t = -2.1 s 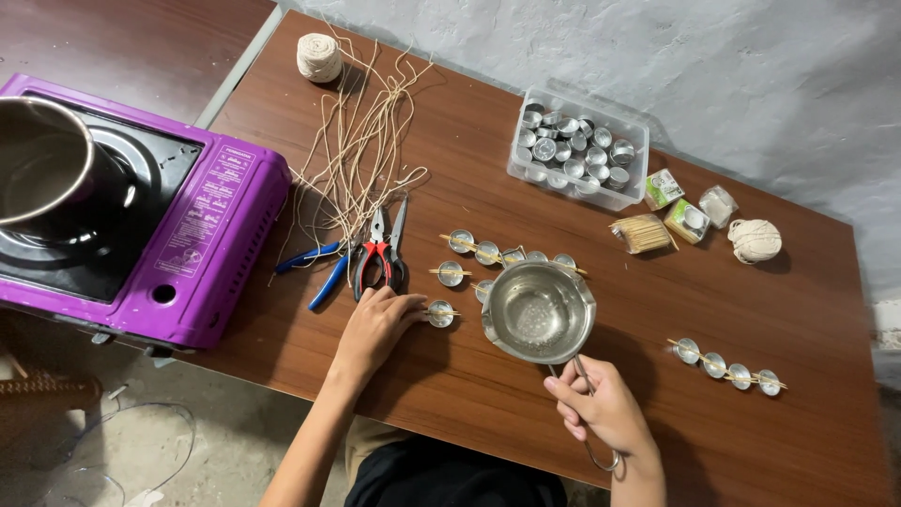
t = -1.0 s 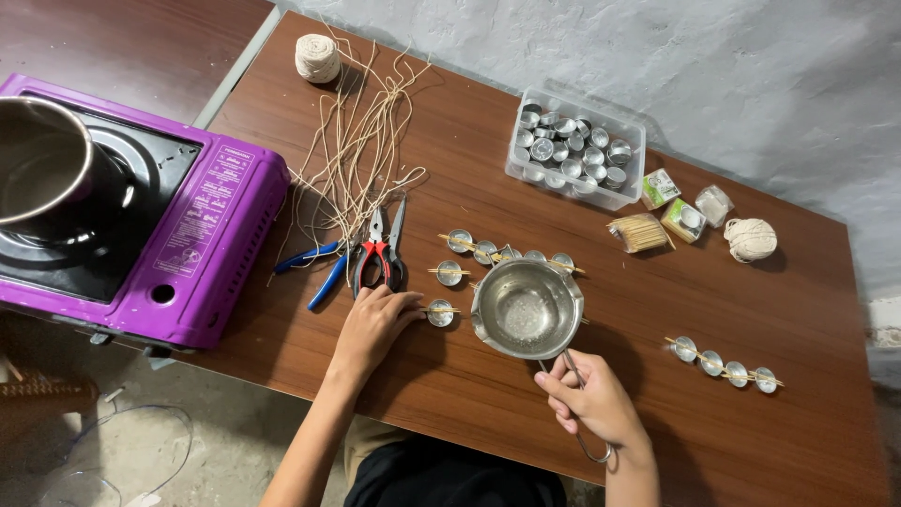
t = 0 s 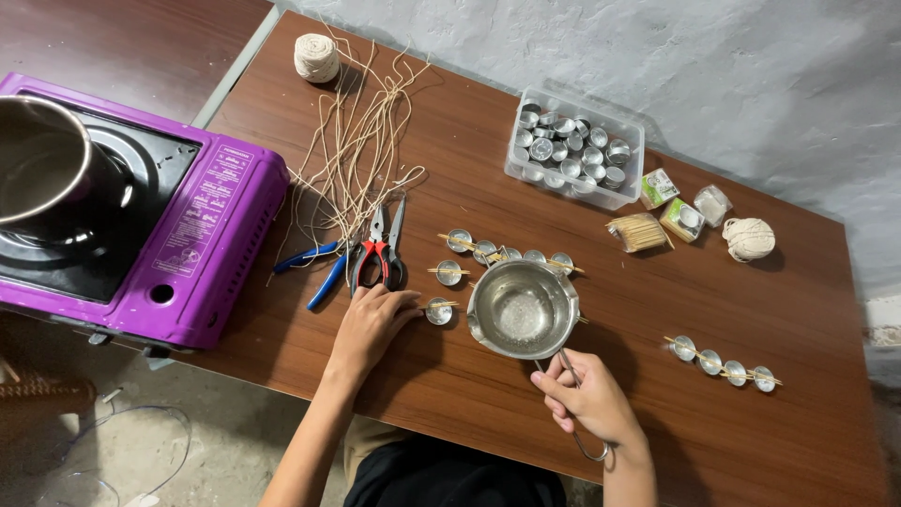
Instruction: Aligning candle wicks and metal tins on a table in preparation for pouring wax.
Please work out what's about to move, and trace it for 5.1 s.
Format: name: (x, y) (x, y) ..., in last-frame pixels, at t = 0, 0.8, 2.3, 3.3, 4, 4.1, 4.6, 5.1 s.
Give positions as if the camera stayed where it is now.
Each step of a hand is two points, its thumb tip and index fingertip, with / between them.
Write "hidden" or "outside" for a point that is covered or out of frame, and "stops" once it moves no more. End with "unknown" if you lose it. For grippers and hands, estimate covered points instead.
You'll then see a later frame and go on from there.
small steel pouring pot with wire handle: (522, 310) (524, 312) (522, 308) (509, 285) stops
left hand: (419, 311)/(415, 297) (411, 308)/(413, 299) (412, 308)/(414, 297) (430, 323)/(406, 325) stops
right hand: (532, 375)/(556, 388) (534, 379)/(558, 392) (529, 372)/(554, 387) (514, 346)/(536, 364) stops

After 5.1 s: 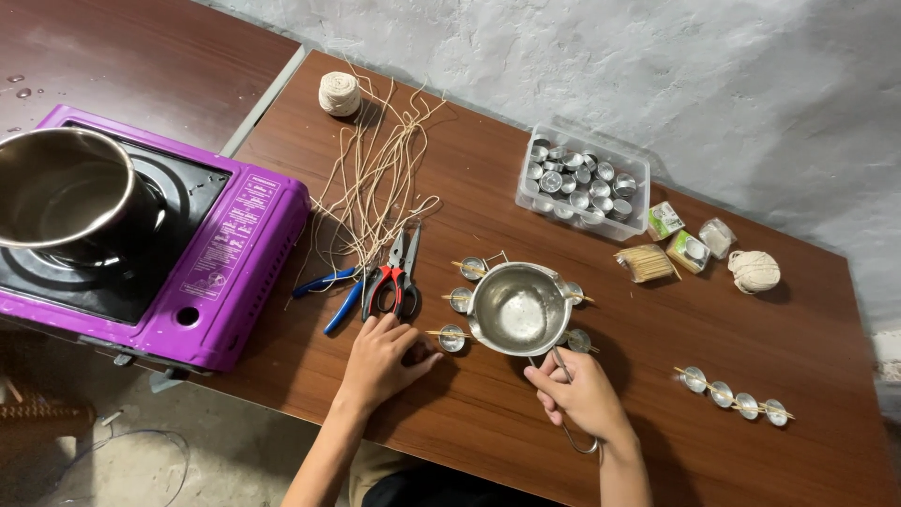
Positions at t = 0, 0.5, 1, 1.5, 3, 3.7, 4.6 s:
small steel pouring pot with wire handle: (520, 310) (637, 371) (800, 501) (809, 502) (663, 373) (642, 365) (619, 357)
tealight tin with wick and stick: (694, 379) (694, 379) (694, 379) (681, 373) (485, 360) stops
left hand: (440, 352)/(416, 351) (505, 344)/(486, 342) (670, 392)/(684, 351) (673, 389)/(680, 357) (478, 375)/(489, 343) (476, 372)/(487, 336) (482, 374)/(467, 344)
right hand: (526, 371)/(548, 389) (637, 443)/(659, 466) outside outside (659, 441)/(676, 461) (639, 433)/(658, 454) (612, 425)/(632, 447)

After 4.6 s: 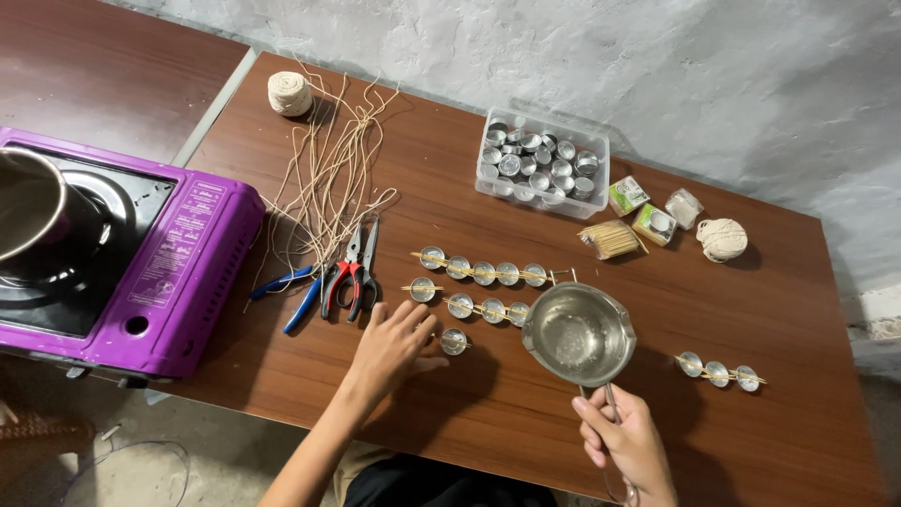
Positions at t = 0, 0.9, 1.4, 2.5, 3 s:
small steel pouring pot with wire handle: (579, 334) (523, 314) (519, 311) stops
left hand: (448, 361)/(430, 333) (387, 350)/(359, 372) stops
right hand: (574, 402)/(595, 422) (521, 378)/(542, 397) stops

